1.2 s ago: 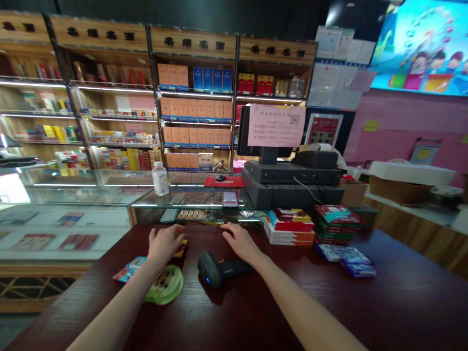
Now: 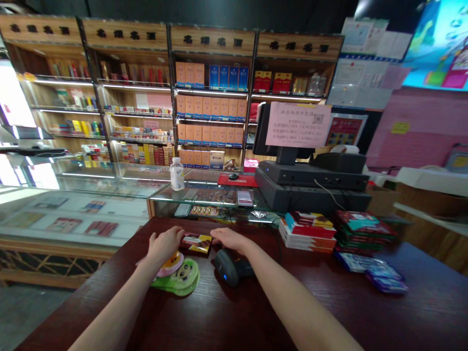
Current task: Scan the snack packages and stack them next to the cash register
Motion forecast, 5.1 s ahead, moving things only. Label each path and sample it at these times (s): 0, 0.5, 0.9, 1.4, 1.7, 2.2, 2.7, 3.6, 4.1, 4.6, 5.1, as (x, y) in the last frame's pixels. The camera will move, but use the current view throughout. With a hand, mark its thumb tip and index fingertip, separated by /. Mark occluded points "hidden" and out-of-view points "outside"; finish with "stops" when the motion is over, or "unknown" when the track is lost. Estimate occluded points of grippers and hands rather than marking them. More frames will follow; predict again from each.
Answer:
red and yellow snack packet: (196, 242) (219, 233) (238, 226) (251, 223) (252, 223) (252, 223) (252, 224) (250, 225) (248, 226) (245, 225) (233, 217)
left hand: (182, 231)/(183, 233) (201, 226)/(203, 226) (216, 223)/(219, 217) (229, 229)/(229, 215) (230, 231)/(231, 216) (228, 230)/(231, 219) (228, 228)/(231, 223) (234, 235)/(230, 214) (231, 237)/(229, 213) (230, 237)/(232, 215) (220, 228)/(219, 213)
right hand: (209, 233)/(206, 237) (231, 227)/(227, 224) (251, 232)/(247, 217) (263, 237)/(261, 219) (264, 237)/(263, 219) (265, 240)/(268, 217) (265, 236)/(265, 223) (263, 233)/(261, 229) (262, 233)/(258, 228) (261, 234)/(257, 226) (249, 292)/(238, 249)

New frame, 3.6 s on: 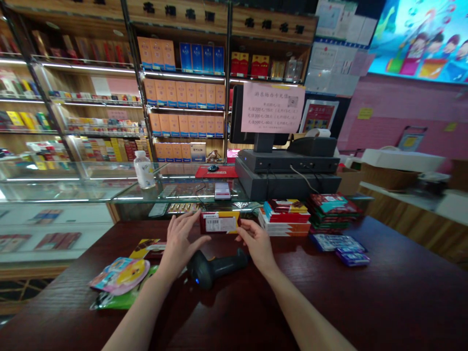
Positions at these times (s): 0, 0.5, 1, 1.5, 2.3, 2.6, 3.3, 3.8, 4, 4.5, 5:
red and yellow snack packet: (220, 222) (217, 224) (214, 223) (199, 216) (197, 215) (197, 216) (197, 214) (203, 216) (213, 221) (223, 227) (227, 219)
black handheld barcode scanner: (212, 268) (212, 268) (212, 268) (210, 268) (220, 243) (221, 242) (209, 265) (216, 268) stops
left hand: (206, 233)/(201, 211) (203, 236)/(199, 211) (201, 237)/(201, 213) (190, 228)/(186, 212) (187, 228)/(182, 213) (188, 228)/(181, 212) (188, 228)/(180, 216) (193, 230)/(186, 217) (200, 234)/(196, 221) (206, 238)/(207, 218) (207, 229)/(208, 210)
right hand: (237, 228)/(236, 223) (235, 228)/(233, 222) (235, 229)/(232, 220) (223, 293)/(212, 248) (228, 257)/(223, 224) (229, 257)/(225, 222) (220, 278)/(210, 245) (225, 248)/(221, 228) (236, 229)/(234, 216) (236, 229)/(234, 223) (243, 222)/(243, 220)

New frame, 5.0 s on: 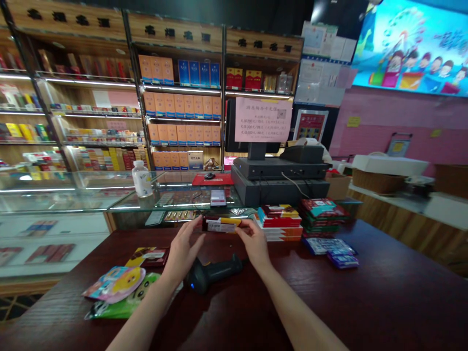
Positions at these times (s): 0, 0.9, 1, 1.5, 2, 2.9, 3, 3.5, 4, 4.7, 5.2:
red and yellow snack packet: (222, 225) (238, 218) (242, 217) (268, 209) (282, 206) stops
left hand: (202, 234)/(202, 216) (220, 225)/(219, 220) (224, 224)/(223, 219) (253, 216)/(248, 210) (268, 211)/(264, 206) (270, 210)/(265, 205) (270, 210)/(265, 205) (268, 212)/(262, 204) (254, 216)/(250, 206) (202, 228)/(199, 214) (168, 242)/(166, 227)
right hand: (237, 228)/(237, 225) (256, 219)/(253, 214) (260, 220)/(258, 212) (285, 217)/(287, 206) (299, 211)/(298, 200) (297, 210)/(295, 202) (297, 210)/(295, 202) (302, 211)/(299, 200) (296, 217)/(293, 205) (248, 228)/(242, 216) (217, 237)/(211, 225)

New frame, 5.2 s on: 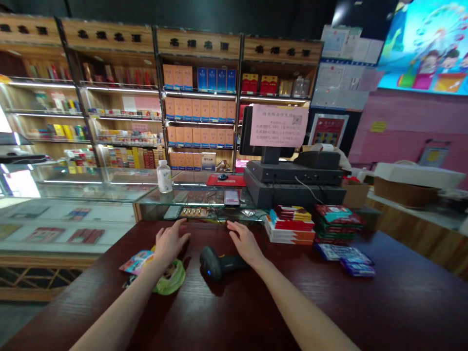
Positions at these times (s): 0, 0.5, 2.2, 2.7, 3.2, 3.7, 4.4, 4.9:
red and yellow snack packet: (173, 244) (173, 244) (222, 227) (230, 223) (231, 222) (227, 227) stops
left hand: (188, 233)/(186, 220) (173, 237)/(164, 230) (205, 225)/(205, 219) (218, 229)/(213, 216) (218, 228)/(216, 219) (215, 224)/(212, 223) (218, 231)/(214, 214) (216, 237)/(218, 215)
right hand: (231, 233)/(226, 221) (205, 232)/(201, 235) (236, 233)/(231, 221) (248, 231)/(243, 222) (250, 229)/(246, 222) (249, 230)/(249, 218) (244, 237)/(247, 214) (244, 237)/(245, 213)

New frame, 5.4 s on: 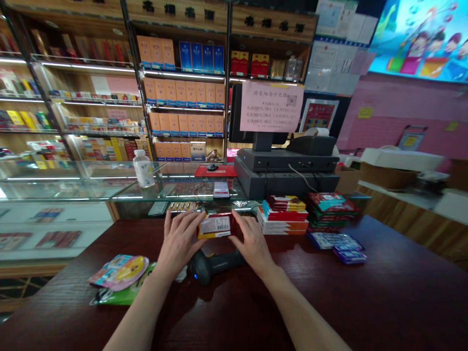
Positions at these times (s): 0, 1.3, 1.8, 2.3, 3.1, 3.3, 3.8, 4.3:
red and yellow snack packet: (216, 225) (189, 213) (189, 214) (189, 214) (189, 214) (189, 213) (198, 214) (214, 222)
black handheld barcode scanner: (211, 265) (207, 264) (214, 245) (217, 237) (214, 246) (208, 258) (207, 261) (216, 261)
left hand: (204, 236)/(205, 213) (180, 226)/(175, 207) (178, 227)/(174, 209) (179, 227)/(175, 208) (179, 227)/(174, 208) (179, 226)/(175, 207) (187, 227)/(182, 207) (201, 233)/(203, 212)
right hand: (233, 234)/(233, 209) (222, 273)/(207, 247) (227, 256)/(215, 230) (228, 251)/(222, 220) (227, 259)/(217, 228) (222, 268)/(209, 239) (217, 269)/(209, 239) (236, 226)/(235, 212)

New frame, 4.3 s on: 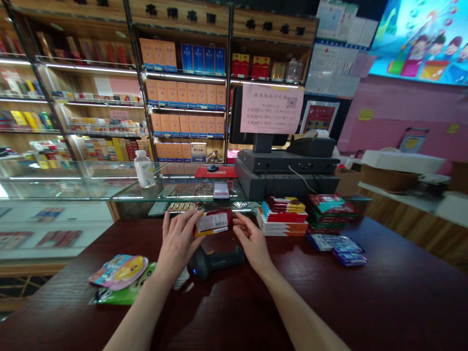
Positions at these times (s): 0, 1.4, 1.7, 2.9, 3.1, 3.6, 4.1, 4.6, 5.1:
red and yellow snack packet: (214, 222) (237, 210) (256, 207) (287, 197) stops
left hand: (200, 233)/(202, 212) (225, 222)/(220, 203) (247, 218)/(242, 203) (278, 201)/(275, 194) (277, 202)/(273, 195) (276, 204)/(272, 198) (276, 204)/(271, 197) (270, 206)/(266, 198) (248, 212)/(249, 203)
right hand: (236, 227)/(235, 213) (256, 218)/(253, 208) (282, 217)/(277, 207) (309, 203)/(305, 193) (307, 202)/(302, 193) (307, 204)/(302, 194) (305, 205)/(302, 193) (313, 209)/(308, 196) (297, 215)/(291, 201)

